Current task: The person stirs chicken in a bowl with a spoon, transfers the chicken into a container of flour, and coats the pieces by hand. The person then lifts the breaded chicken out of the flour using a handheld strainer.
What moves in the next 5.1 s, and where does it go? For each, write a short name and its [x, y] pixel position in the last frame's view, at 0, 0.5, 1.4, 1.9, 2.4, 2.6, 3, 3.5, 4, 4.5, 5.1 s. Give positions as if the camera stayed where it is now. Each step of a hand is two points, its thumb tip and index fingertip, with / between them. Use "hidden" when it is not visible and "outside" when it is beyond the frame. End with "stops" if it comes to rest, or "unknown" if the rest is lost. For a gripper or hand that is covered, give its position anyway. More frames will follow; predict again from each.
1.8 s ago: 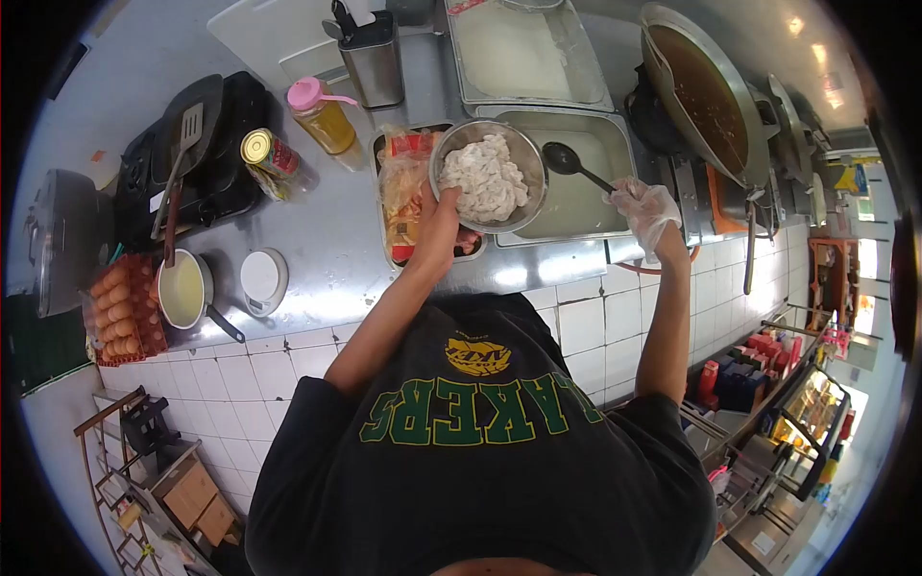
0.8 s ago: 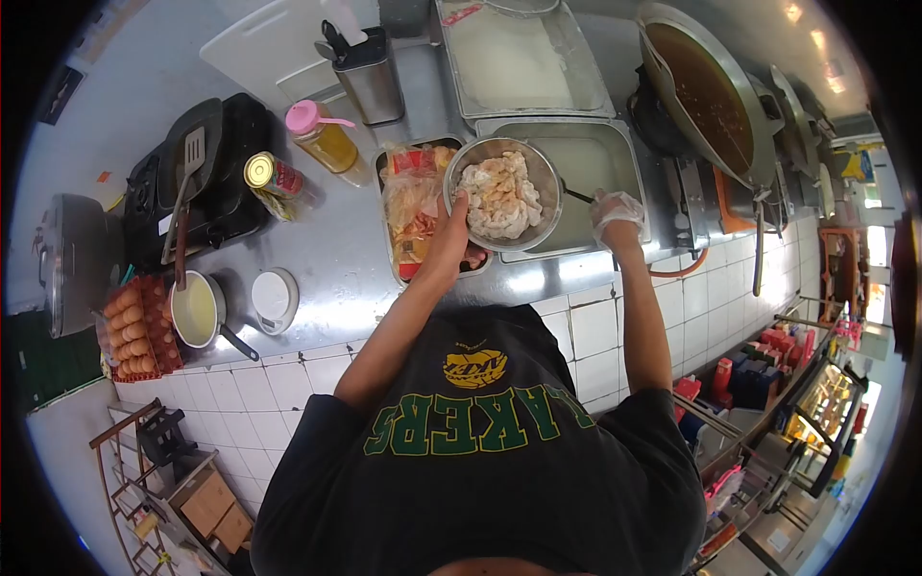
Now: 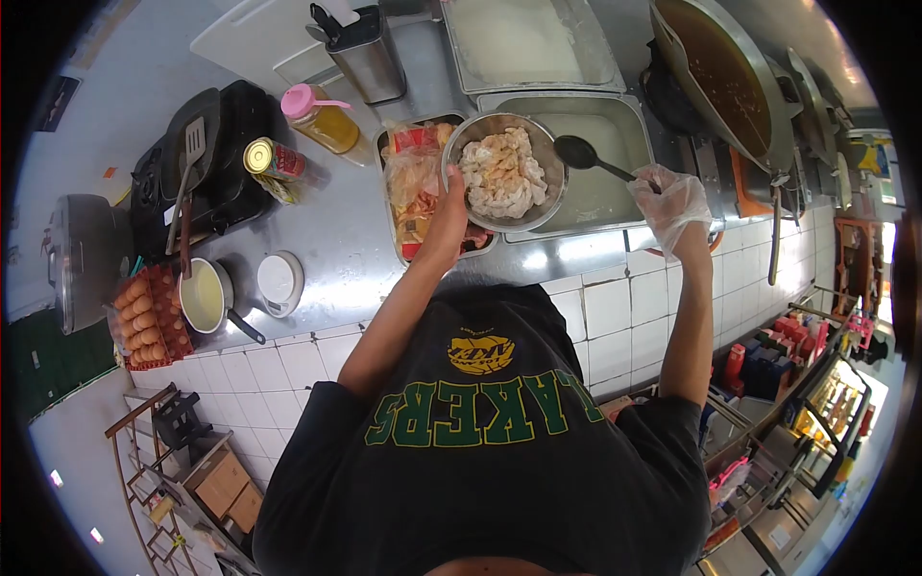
steel mixing bowl: [504, 171] [505, 171] [503, 172] [504, 172] [506, 172] [504, 171] [483, 176] [390, 257] [344, 279] [328, 257] [325, 259]
black spoon: [595, 161] [538, 142] [577, 162] [588, 166] [546, 151] [562, 141] [531, 149] [400, 250] [350, 264] [311, 265] [315, 282]
battered chicken pieces: [501, 174] [502, 176] [502, 172] [502, 173] [503, 177] [502, 174] [485, 177] [388, 262] [345, 285] [322, 246] [312, 263]
left hand: [453, 168]/[477, 175] [448, 165]/[479, 174] [449, 165]/[468, 173] [449, 164]/[477, 174] [448, 164]/[472, 171] [448, 166]/[471, 174] [437, 193]/[450, 183] [364, 298]/[366, 279] [321, 308]/[332, 294] [298, 277]/[317, 264] [303, 278]/[306, 277]
right hand: [642, 182]/[641, 183] [602, 178]/[600, 158] [601, 187]/[605, 183] [638, 186]/[637, 183] [611, 185]/[605, 164] [622, 183]/[616, 157] [593, 184]/[582, 161] [452, 276]/[437, 252] [394, 280]/[383, 258] [331, 278]/[339, 273] [330, 306]/[335, 300]

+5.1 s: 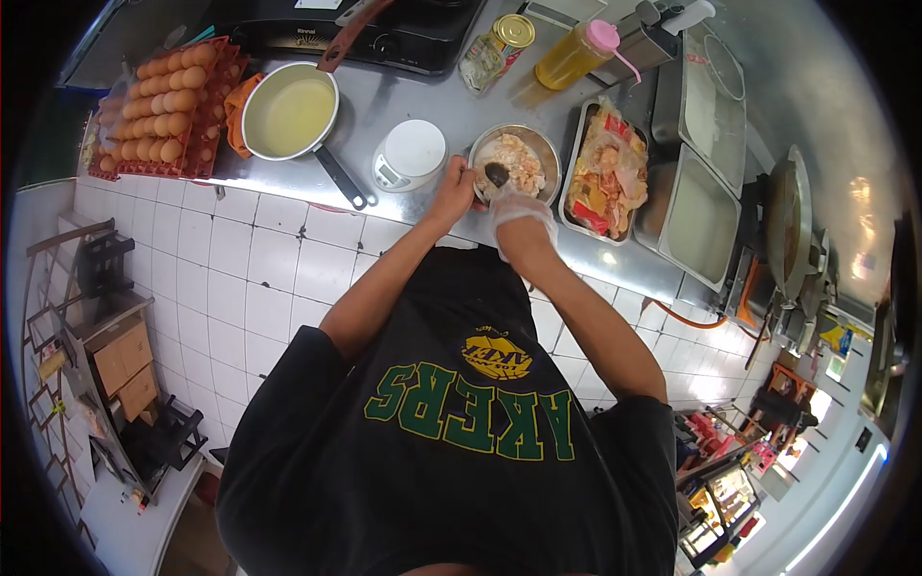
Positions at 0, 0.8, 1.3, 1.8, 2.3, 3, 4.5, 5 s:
steel mixing bowl: [514, 167] [532, 168] [536, 166] stops
black spoon: [501, 181] [544, 183] [537, 196] [548, 159] [571, 168] [542, 154] [572, 161] [532, 188]
battered chicken pieces: [514, 163] [530, 163] stops
left hand: [473, 168]/[471, 169] [512, 205]/[513, 205] [501, 186]/[502, 186] [505, 190]/[505, 192] [506, 182]/[505, 183] [505, 184]/[505, 185] [500, 181]/[496, 183] [502, 178]/[498, 179]
right hand: [508, 214]/[510, 211] [566, 212]/[567, 209] [551, 229]/[551, 229] [556, 190]/[556, 189] [585, 184]/[581, 182] [563, 181]/[561, 178] [591, 174]/[590, 174] [551, 216]/[552, 212]

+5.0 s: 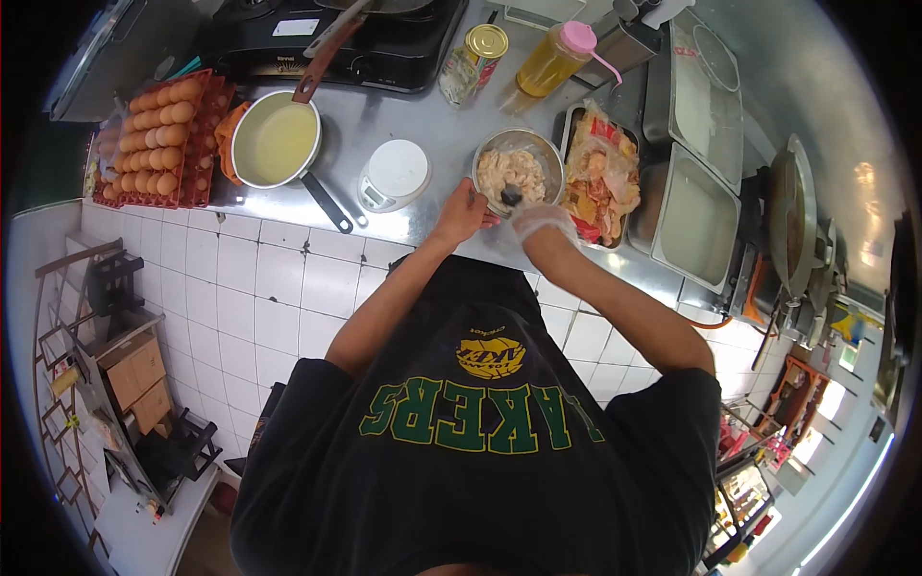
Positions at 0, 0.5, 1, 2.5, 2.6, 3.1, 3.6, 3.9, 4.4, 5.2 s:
black spoon: [514, 202] [533, 164] [506, 184] hidden [516, 159] [529, 164] [519, 190] [517, 184] [515, 173] [518, 163]
battered chicken pieces: [513, 174] [504, 168] [510, 158] [506, 169] [496, 169] [505, 163] [507, 164] [511, 168] [510, 167] [507, 155]
right hand: [534, 229]/[536, 225] [544, 189]/[545, 189] [532, 200]/[535, 199] [549, 165]/[549, 166] [534, 173]/[534, 172] [549, 175]/[549, 174] [540, 209]/[542, 210] [553, 160]/[553, 159] [535, 189]/[536, 187] [540, 182]/[538, 178]

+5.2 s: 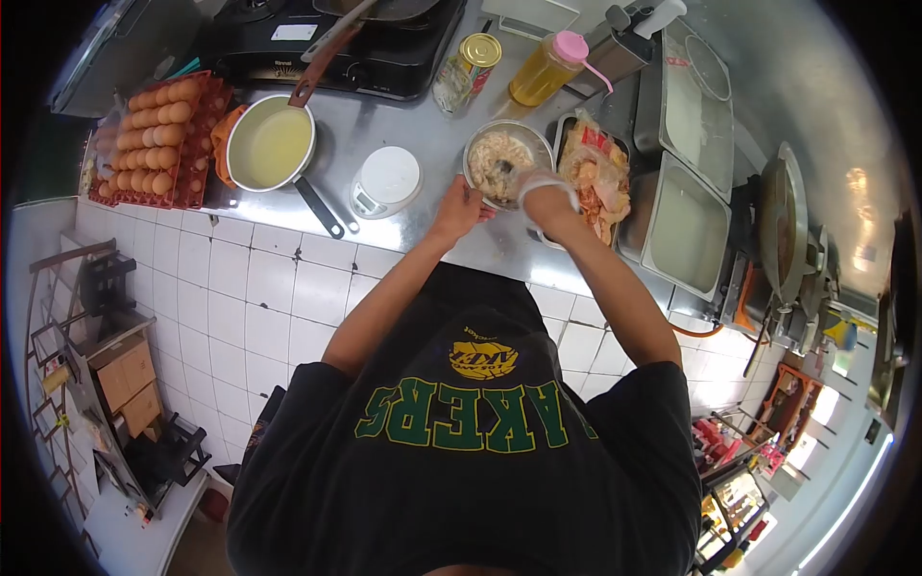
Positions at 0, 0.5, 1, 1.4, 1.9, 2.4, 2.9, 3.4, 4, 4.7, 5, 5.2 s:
steel mixing bowl: [509, 164] [508, 165] [508, 173] [509, 173] [508, 173] [511, 182] [511, 182] [511, 179] [510, 180] [510, 176] stops
black spoon: [509, 171] [520, 176] [518, 201] [517, 173] [517, 185] [527, 205] [524, 192] [494, 191] [519, 209] [516, 207] [516, 169] [499, 189]
battered chicken pieces: [498, 163] [498, 167] [502, 179] [501, 172] [498, 179] [502, 185] [500, 171] [508, 172] [504, 186] [501, 182] [499, 167] [504, 168]
right hand: [530, 190]/[528, 186] [542, 196]/[541, 192] [536, 224]/[536, 225] [531, 182]/[532, 183] [534, 205]/[535, 203] [535, 211]/[537, 214] [529, 203]/[523, 209] [508, 210]/[509, 211] [537, 237]/[537, 237] [532, 229]/[530, 224] [529, 192]/[529, 191] [517, 211]/[521, 207]

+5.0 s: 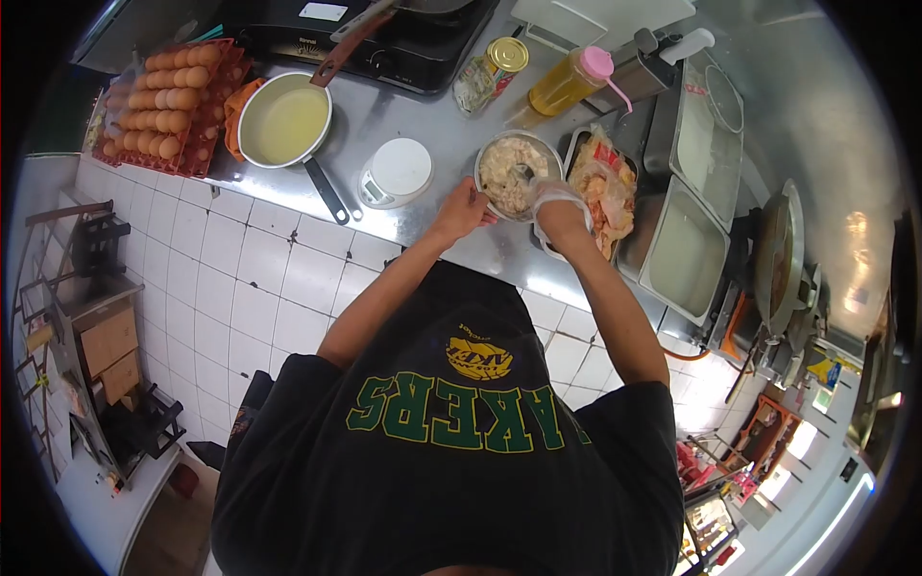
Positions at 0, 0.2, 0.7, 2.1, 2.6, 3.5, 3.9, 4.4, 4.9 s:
steel mixing bowl: [519, 174] [519, 178] [521, 188] [519, 185] [515, 177] [516, 178] [517, 177] [507, 187] [529, 198]
black spoon: [529, 176] [508, 193] hidden [524, 196] [528, 183] [515, 199] [514, 176] [528, 191] [540, 209]
battered chicken pieces: [511, 171] [516, 173] [514, 189] [515, 185] [505, 173] [507, 174] [507, 175] [501, 186] [525, 199]
left hand: [485, 197]/[482, 198] [485, 195]/[481, 197] [488, 201]/[484, 203] [488, 200]/[484, 203] [488, 201]/[485, 202] [486, 203]/[485, 202] [488, 202]/[486, 201] [480, 175]/[478, 160] [507, 176]/[513, 161]
right hand: [538, 200]/[539, 199] [524, 217]/[528, 214] [554, 180]/[554, 182] [552, 216]/[553, 213] [526, 198]/[536, 198] [524, 214]/[525, 212] [528, 204]/[530, 203] [544, 213]/[542, 209] [551, 226]/[549, 223]

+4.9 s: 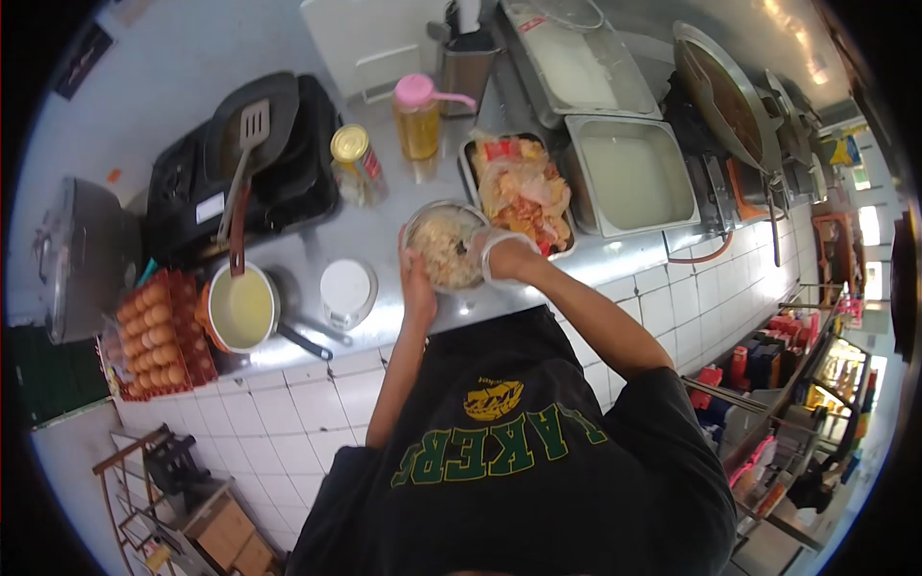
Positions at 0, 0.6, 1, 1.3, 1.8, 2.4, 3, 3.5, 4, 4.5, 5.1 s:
steel mixing bowl: [445, 246] [598, 106] [587, 68] [573, 60] [581, 41] [595, 46] [586, 49] [585, 50] [582, 44] stops
black spoon: [464, 246] [610, 113] [607, 65] [606, 56] [618, 37] [587, 48] [609, 44] [591, 41] [591, 54] [612, 39] [617, 34]
battered chicken pieces: [442, 249] [592, 109] [589, 65] [573, 57] [578, 45] [590, 52] [594, 57] [583, 52] [589, 45] [578, 61] [588, 54]
left hand: [411, 245]/[414, 225] [572, 68]/[570, 76] [566, 39]/[563, 44] [553, 31]/[549, 34] [568, 11]/[563, 15] [579, 17]/[572, 20] [568, 22]/[560, 21] [565, 26]/[557, 24] [566, 21]/[554, 17] stops
right hand: [482, 254]/[481, 251] [625, 114]/[617, 110] [614, 76]/[612, 68] [617, 64]/[615, 58] [631, 51]/[631, 54] [611, 60]/[607, 60] [636, 56]/[630, 55] [614, 52]/[610, 52] [618, 64]/[615, 63] [635, 55]/[632, 55] [636, 49]/[634, 53]

